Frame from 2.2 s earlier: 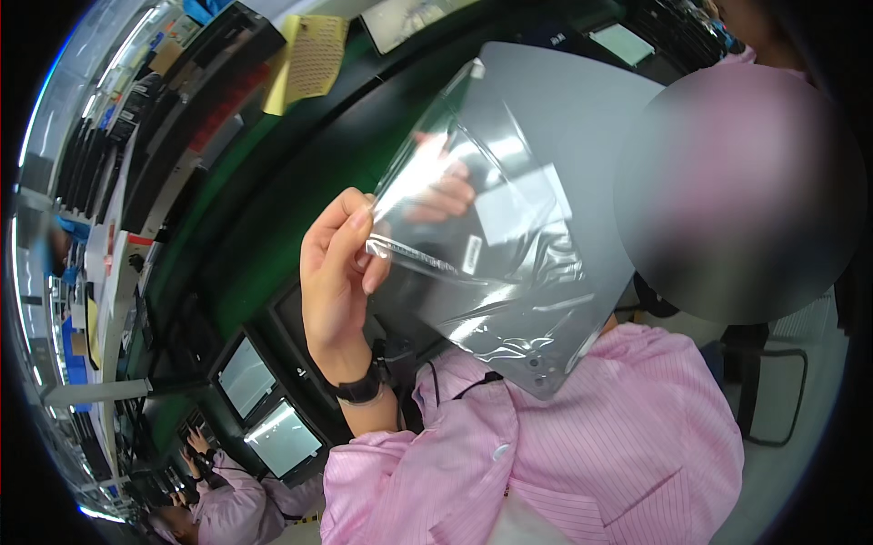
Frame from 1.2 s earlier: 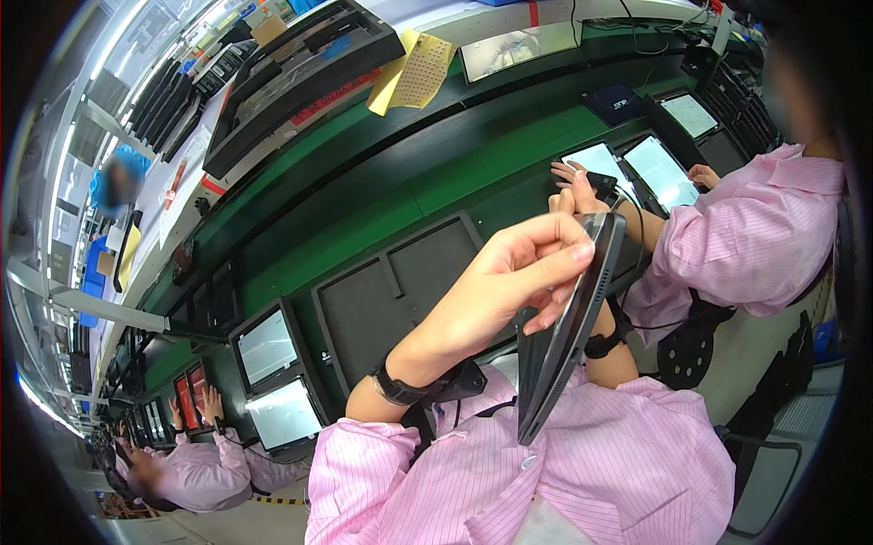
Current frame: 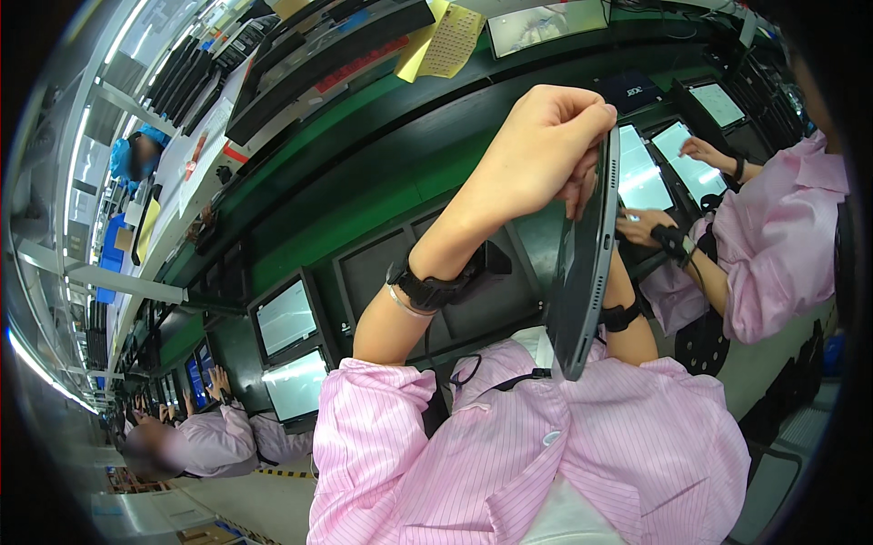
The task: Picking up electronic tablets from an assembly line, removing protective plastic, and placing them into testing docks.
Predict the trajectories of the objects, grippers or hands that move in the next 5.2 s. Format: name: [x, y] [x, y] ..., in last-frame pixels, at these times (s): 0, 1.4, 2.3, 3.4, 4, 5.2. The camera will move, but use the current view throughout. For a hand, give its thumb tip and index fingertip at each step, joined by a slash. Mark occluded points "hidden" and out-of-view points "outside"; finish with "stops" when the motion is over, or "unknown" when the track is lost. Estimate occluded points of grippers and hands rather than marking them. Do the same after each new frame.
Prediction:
grey tablet with protective film: [587, 245] [479, 213] [499, 214] [364, 293] [347, 282] [367, 316]
grey tablet with protective film: [632, 91] [632, 91] [632, 91] [632, 91] [547, 83] hidden
left hand: [609, 114]/[592, 155] [277, 99]/[332, 137] [327, 68]/[375, 99] [250, 244]/[275, 257] [239, 254]/[267, 270] [193, 251]/[235, 280]
right hand: [592, 145]/[568, 182] [578, 134]/[569, 136] [554, 120]/[544, 122] [516, 150]/[528, 134] [565, 123]/[562, 108] [497, 174]/[474, 196]

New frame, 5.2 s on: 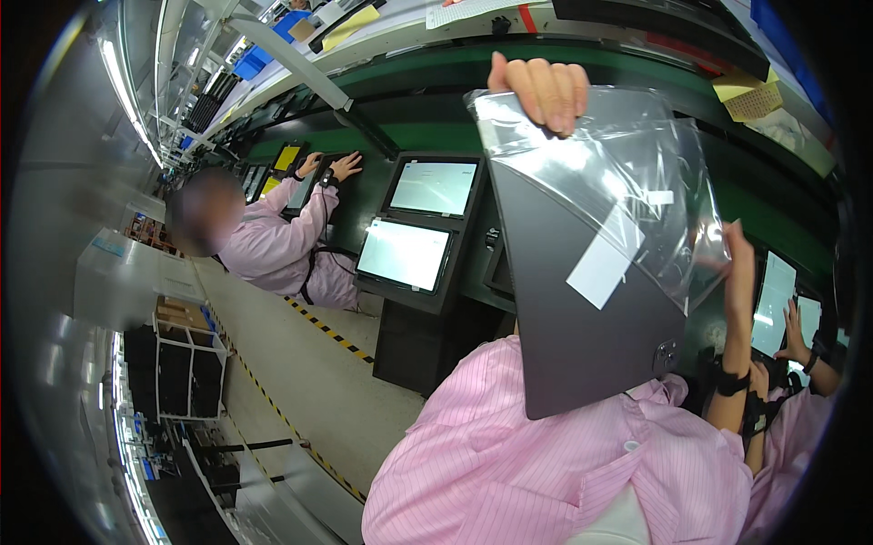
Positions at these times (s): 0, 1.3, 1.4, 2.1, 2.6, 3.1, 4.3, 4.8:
grey tablet with protective film: [593, 245] [643, 260] [642, 262] [659, 235] [645, 236] [666, 221] [676, 214] [678, 202]
left hand: [487, 54]/[528, 114] [560, 99]/[570, 100] [560, 104]/[569, 101] [530, 117]/[552, 128] [527, 124]/[553, 125] [561, 158]/[588, 167] [523, 127]/[560, 144] [538, 111]/[570, 127]
right hand: [737, 224]/[706, 222] [775, 162]/[764, 172] [777, 165]/[765, 181] [767, 260]/[768, 258] [739, 319]/[736, 298] [769, 272]/[759, 257] [762, 308]/[771, 302] [783, 312]/[779, 306]

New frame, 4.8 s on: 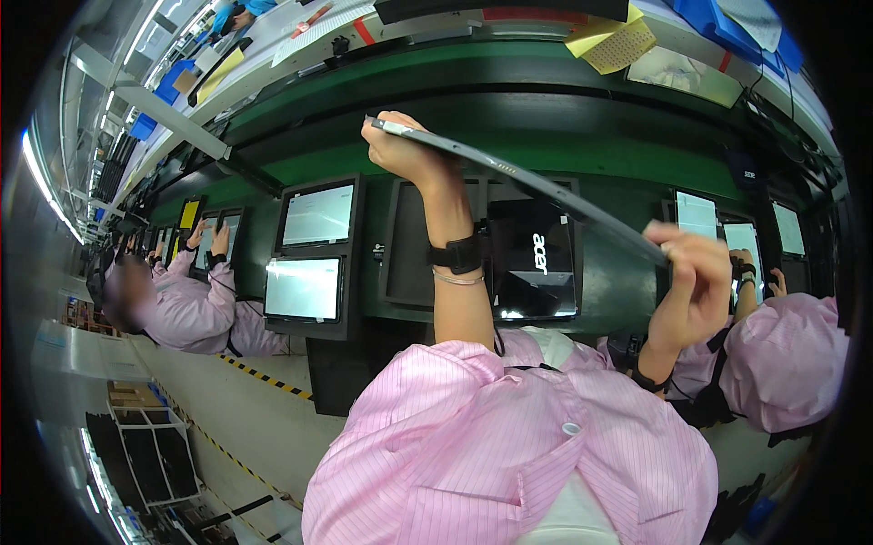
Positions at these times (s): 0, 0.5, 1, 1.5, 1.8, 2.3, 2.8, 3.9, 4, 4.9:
grey tablet with protective film: [518, 177] [650, 138] [591, 248] [601, 208] [613, 188] [563, 238] [433, 226] [390, 177] stops
grey tablet with protective film: [535, 259] [535, 259] [535, 259] [535, 259] [535, 259] [535, 259] [535, 259] [535, 259] [528, 259] [537, 169]
left hand: [373, 125]/[406, 132] [406, 131]/[456, 126] [475, 275]/[500, 235] [517, 187]/[524, 187] [515, 211]/[525, 195] [479, 221]/[494, 224] [400, 271]/[396, 267] [487, 261]/[477, 251] [501, 261]/[487, 248] [449, 167]/[425, 89]
right hand: [684, 258]/[677, 253] [707, 227]/[712, 208] [700, 193]/[683, 170] [618, 321]/[649, 289] [688, 207]/[685, 177] [605, 207]/[584, 197] [472, 250]/[476, 237] [551, 249]/[568, 229] [555, 243]/[574, 224] [579, 188]/[579, 173]

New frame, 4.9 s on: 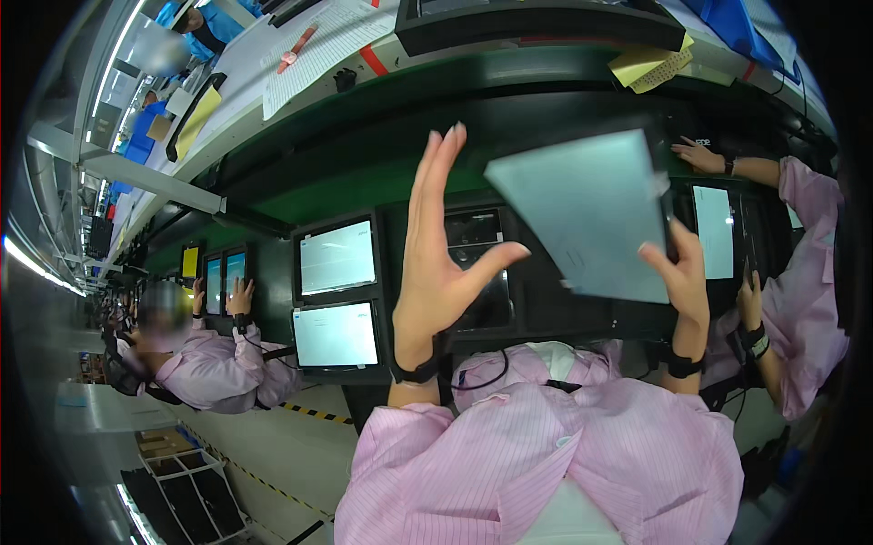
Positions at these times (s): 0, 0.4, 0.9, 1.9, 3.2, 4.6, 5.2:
grey tablet with protective film: [593, 215] [588, 195] [592, 199] [591, 228] [593, 223] [595, 235] [596, 236]
left hand: [529, 249]/[491, 154] [556, 220]/[541, 215] [484, 241]/[529, 231] [541, 334]/[540, 248] [517, 296]/[526, 244] [521, 332]/[549, 284] [524, 352]/[553, 298]
right hand: [641, 241]/[638, 220] [690, 172]/[708, 156] [661, 170]/[655, 154] [636, 177]/[618, 174] [642, 174]/[630, 164] [653, 178]/[646, 165] [637, 192]/[629, 178]

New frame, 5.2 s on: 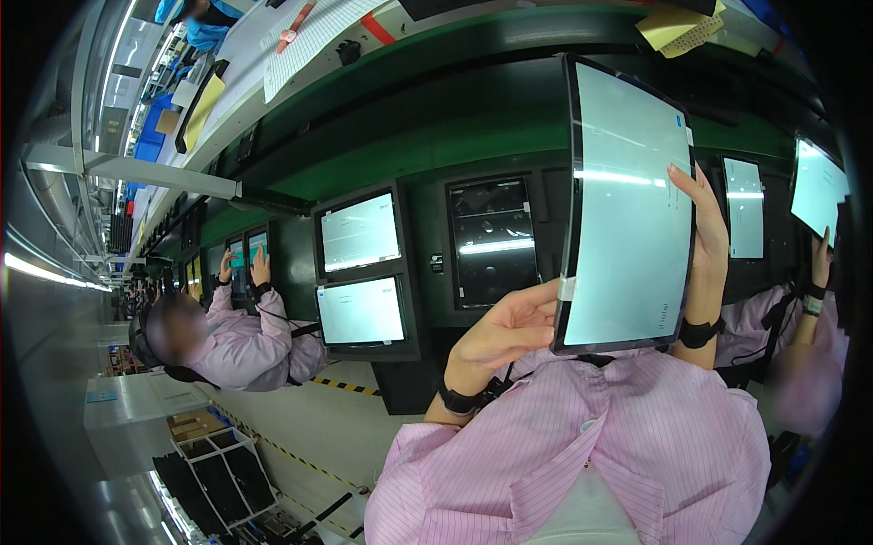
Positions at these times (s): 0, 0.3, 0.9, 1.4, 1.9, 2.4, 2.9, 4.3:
grey tablet with protective film: [628, 211] [632, 216] [627, 210] [623, 202] [625, 202] [621, 201] [614, 203] [599, 256]
left hand: [551, 339]/[582, 278] [556, 356]/[579, 268] [573, 354]/[571, 260] [546, 302]/[548, 308] [544, 291]/[552, 294] [545, 299]/[566, 262] [542, 310]/[557, 262] [484, 175]/[498, 191]
right hand: [672, 165]/[661, 148] [688, 162]/[669, 150] [676, 159]/[670, 148] [677, 154]/[672, 140] [675, 157]/[669, 143] [674, 156]/[665, 142] [667, 159]/[660, 146] [651, 231]/[652, 187]

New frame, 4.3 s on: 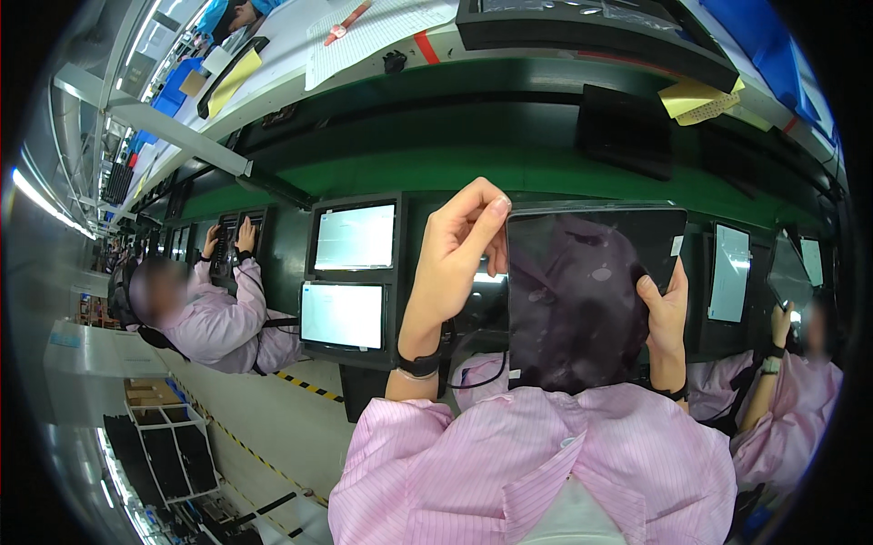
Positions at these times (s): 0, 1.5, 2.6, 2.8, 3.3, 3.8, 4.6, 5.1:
grey tablet with protective film: [587, 293] [636, 295] [600, 298] [605, 300] [611, 292] [591, 230] [510, 240] [553, 261]
left hand: [501, 202]/[509, 218] [527, 182]/[528, 208] [627, 183]/[627, 208] [640, 176]/[632, 204] [651, 172]/[641, 197] [551, 205]/[540, 164] [354, 150]/[401, 169] [452, 96]/[485, 151]
right hand: [637, 279]/[644, 239] [635, 159]/[646, 210] [636, 174]/[612, 218] [633, 179]/[600, 217] [628, 183]/[608, 206] [621, 158]/[621, 197] [635, 283]/[632, 278] [600, 186]/[586, 195]

